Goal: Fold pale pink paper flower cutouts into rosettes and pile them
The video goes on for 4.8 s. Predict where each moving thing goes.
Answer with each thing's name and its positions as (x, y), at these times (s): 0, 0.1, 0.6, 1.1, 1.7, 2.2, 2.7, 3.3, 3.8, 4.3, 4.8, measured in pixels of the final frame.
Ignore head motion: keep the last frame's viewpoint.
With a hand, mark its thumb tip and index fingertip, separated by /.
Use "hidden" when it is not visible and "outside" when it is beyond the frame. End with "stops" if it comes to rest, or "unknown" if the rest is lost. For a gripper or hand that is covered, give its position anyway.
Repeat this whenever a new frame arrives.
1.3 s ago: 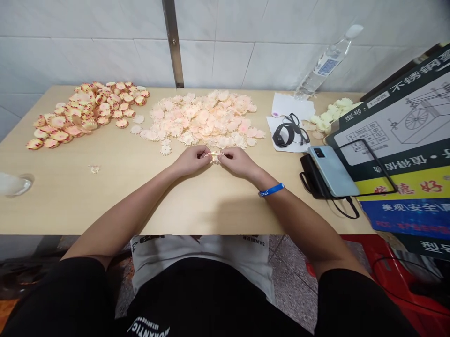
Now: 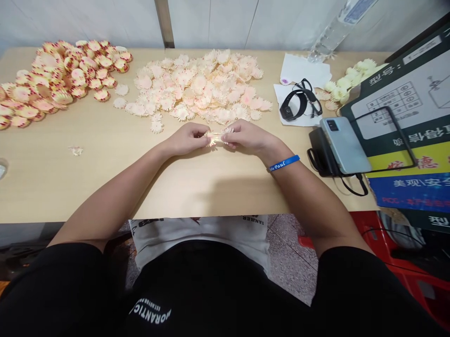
pale pink paper flower rosette: (213, 139) (212, 141) (209, 141) (211, 145) (209, 146) (212, 131) (209, 120) (209, 122) (212, 130) (210, 131) (202, 121)
pale pink paper flower cutout: (226, 135) (227, 136) (224, 134) (226, 136) (226, 138) (229, 124) hidden hidden hidden hidden hidden
left hand: (211, 143)/(199, 145) (211, 144)/(199, 147) (209, 144)/(208, 149) (208, 148)/(205, 155) (208, 148)/(206, 154) (214, 134)/(208, 144) (210, 123)/(197, 137) (213, 122)/(204, 137) (218, 126)/(211, 129) (220, 127)/(212, 132) (214, 116)/(204, 121)
right hand: (218, 144)/(234, 148) (219, 144)/(236, 148) (215, 139)/(228, 148) (215, 143)/(232, 150) (213, 144)/(226, 153) (228, 113)/(229, 106) (213, 120)/(215, 128) (214, 124)/(217, 130) (217, 128)/(214, 133) (211, 126)/(217, 132) (233, 105)/(240, 113)

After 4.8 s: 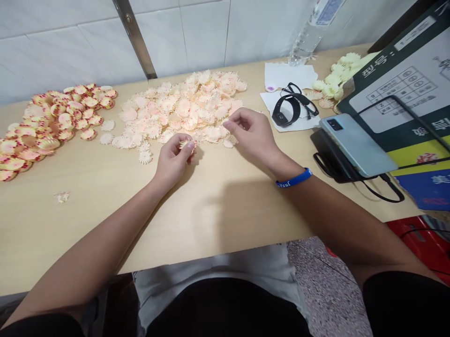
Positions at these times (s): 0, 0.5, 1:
pale pink paper flower rosette: (188, 147) (183, 140) (192, 149)
left hand: (200, 141)/(192, 146) (195, 139)/(188, 138) (200, 147)/(187, 161)
right hand: (219, 125)/(229, 131) (231, 115)/(236, 128) (232, 120)/(228, 132)

